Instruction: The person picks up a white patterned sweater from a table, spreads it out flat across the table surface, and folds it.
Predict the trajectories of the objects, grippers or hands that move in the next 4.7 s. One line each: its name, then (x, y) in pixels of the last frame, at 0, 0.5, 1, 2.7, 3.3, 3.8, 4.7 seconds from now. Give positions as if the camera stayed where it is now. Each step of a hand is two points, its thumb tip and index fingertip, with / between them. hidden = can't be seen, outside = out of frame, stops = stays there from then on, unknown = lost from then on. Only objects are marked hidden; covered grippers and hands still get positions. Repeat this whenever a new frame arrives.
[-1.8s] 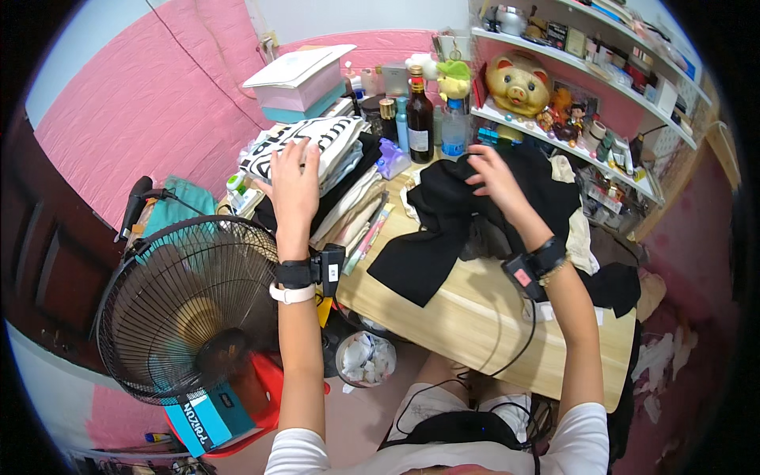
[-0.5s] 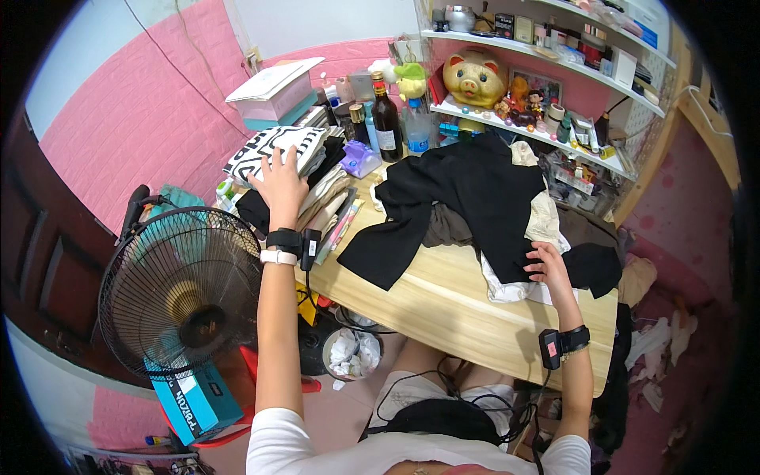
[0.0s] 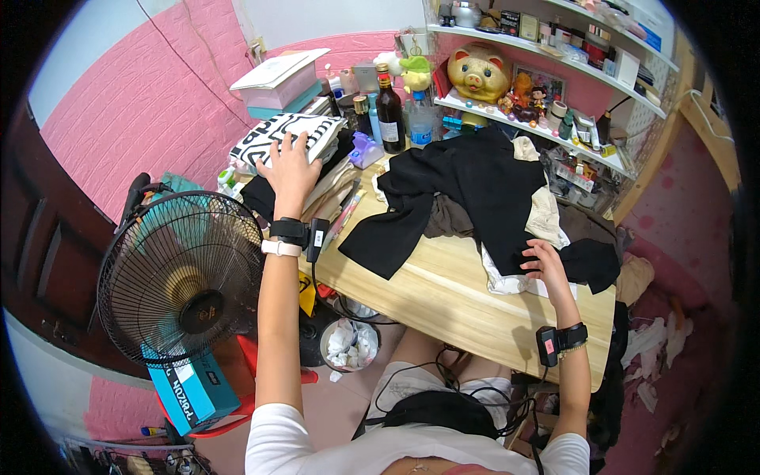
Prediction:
cream patterned knit sweater: (544, 214) (544, 214) (545, 217) (546, 272) (526, 318) (515, 337) (497, 265)
left hand: (313, 164)/(303, 134) (317, 149)/(297, 128) (452, 219)/(456, 190) (421, 148)/(435, 131) (399, 210)/(410, 192) (332, 231)/(336, 216) (459, 290)/(459, 260)
right hand: (535, 245)/(527, 243) (537, 244)/(530, 242) (554, 250)/(564, 229) (716, 260)/(715, 257) (689, 309)/(713, 301) (708, 335)/(703, 337) (552, 312)/(563, 283)

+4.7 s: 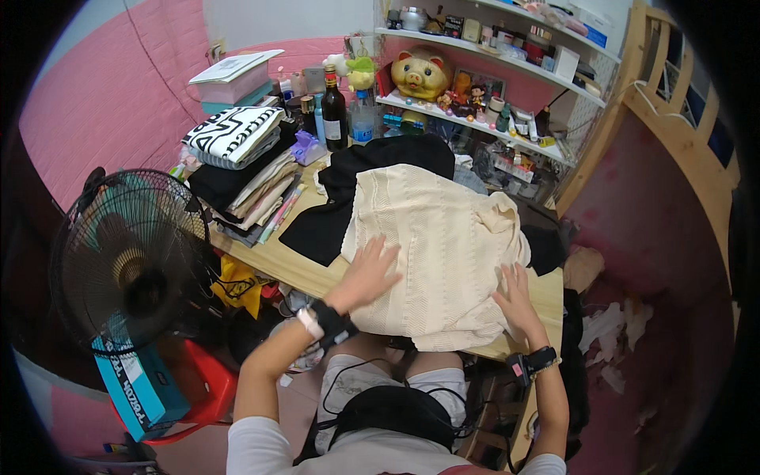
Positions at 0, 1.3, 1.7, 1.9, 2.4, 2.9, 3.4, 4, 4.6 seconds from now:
cream patterned knit sweater: (433, 252) (417, 253) (417, 257) (418, 256) (419, 259) (422, 258) (422, 260) (422, 265) (418, 256)
left hand: (396, 275)/(395, 247) (345, 320)/(365, 286) (328, 322)/(349, 298) (329, 323)/(348, 297) (333, 324)/(348, 295) (315, 314)/(329, 295) (313, 252)/(320, 240) (354, 203)/(349, 197) (347, 167)/(336, 148)
right hand: (495, 295)/(503, 266) (467, 356)/(481, 318) (500, 344)/(504, 333) (507, 344)/(507, 337) (506, 345)/(510, 333) (521, 338)/(519, 332) (528, 312)/(527, 296) (494, 246)/(494, 236) (507, 211)/(512, 193)

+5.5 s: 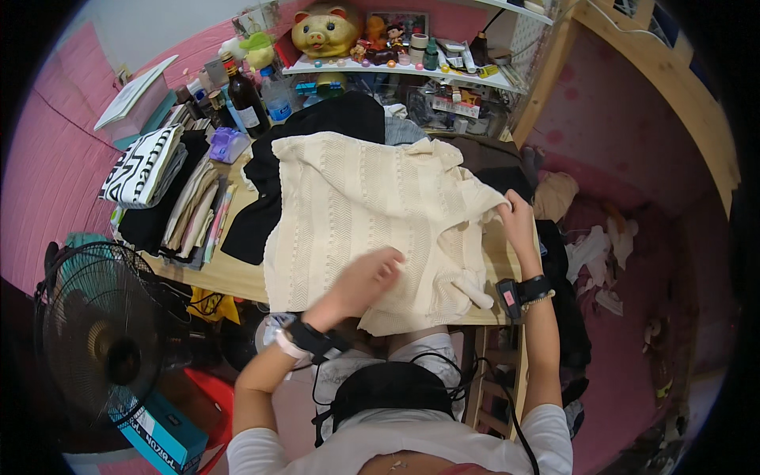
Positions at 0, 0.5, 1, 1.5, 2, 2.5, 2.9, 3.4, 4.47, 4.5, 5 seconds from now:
cream patterned knit sweater: (380, 223) (378, 226) (359, 245) (356, 250) (358, 250) (364, 251) (363, 254) (360, 250) (361, 262) stops
left hand: (395, 272)/(400, 262) (407, 306)/(414, 289) (295, 272)/(309, 261) (337, 321)/(329, 314) (378, 331)/(349, 305) (346, 329)/(343, 302) (355, 340)/(352, 332) (400, 333)/(381, 316) (322, 331)/(331, 317) (319, 330)/(330, 317) (327, 339)/(318, 326)
right hand: (500, 203)/(506, 207) (512, 190)/(504, 190) (482, 205)/(477, 228) (458, 287)/(466, 255) (449, 267)/(439, 277) (463, 259)/(442, 262) (466, 260)/(448, 259) (461, 259)/(442, 247) (489, 263)/(465, 261) (490, 262)/(466, 259) (476, 297)/(476, 286)

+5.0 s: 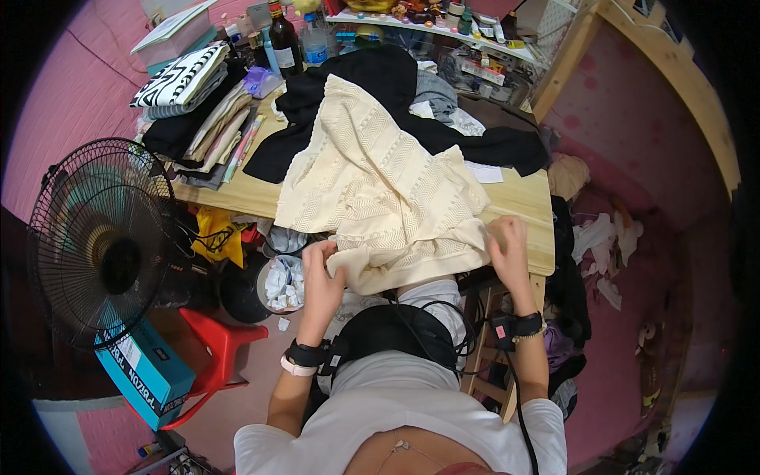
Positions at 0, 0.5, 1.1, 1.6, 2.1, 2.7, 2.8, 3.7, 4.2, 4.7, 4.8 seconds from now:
cream patterned knit sweater: (380, 194) (381, 188) (388, 180) (402, 165) (422, 96) (464, 126) (467, 120) (476, 101) (529, 149) (449, 121) (458, 88)
left hand: (340, 264)/(333, 248) (368, 290)/(372, 269) (332, 188)/(324, 182) (337, 147)/(324, 113) (322, 43)/(328, 21) (285, 19)/outside outside outside unknown
right hand: (491, 240)/(492, 228) (496, 246)/(480, 231) (504, 157)/(505, 150) (520, 135)/(525, 108) (563, 48)/(554, 32) (637, 62)/(625, 35) (642, 64)/(628, 37) (677, 66)/(654, 35) (704, 221)/(699, 164) (599, 89)/(593, 70) (610, 40)/(602, 23)

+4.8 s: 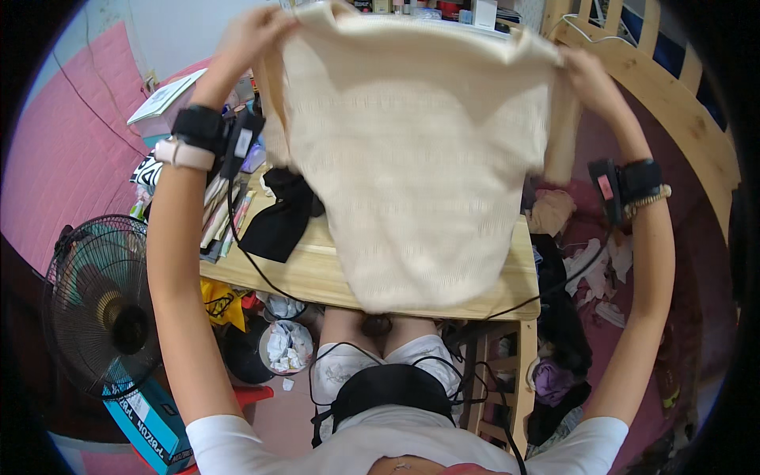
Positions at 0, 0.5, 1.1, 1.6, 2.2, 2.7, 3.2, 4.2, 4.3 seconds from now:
cream patterned knit sweater: (416, 160) (394, 193) (391, 231) (393, 234) (394, 239) stops
left hand: (291, 21)/(280, 19) (292, 233)/(301, 221) (330, 316)/(329, 310) (328, 277)/(316, 252) (345, 277)/(335, 252) unknown
right hand: (560, 70)/(549, 54) (512, 230)/(492, 214) (497, 302)/(484, 289) (494, 256)/(501, 255) (490, 272)/(494, 251) (527, 258)/(528, 248) (530, 272)/(534, 264) (455, 323)/(449, 298) (458, 318)/(451, 296)

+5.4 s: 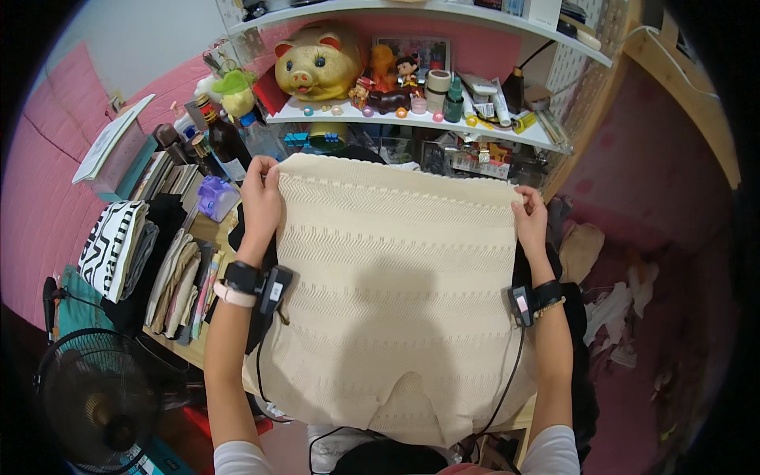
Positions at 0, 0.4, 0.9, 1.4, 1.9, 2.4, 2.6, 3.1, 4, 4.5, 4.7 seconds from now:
cream patterned knit sweater: (395, 291) (393, 291) (394, 319) (402, 321) (399, 308) stops
left hand: (276, 171)/(277, 170) (293, 181)/(288, 178) (325, 362)/(316, 330) (339, 361)/(325, 331) (325, 342)/(308, 315) (291, 328)/(277, 301) (298, 335)/(281, 308) stops
right hand: (505, 209)/(508, 195) (492, 210)/(496, 197) (500, 344)/(499, 317) (459, 377)/(466, 351) (488, 351)/(497, 325) (524, 334)/(528, 314) stops

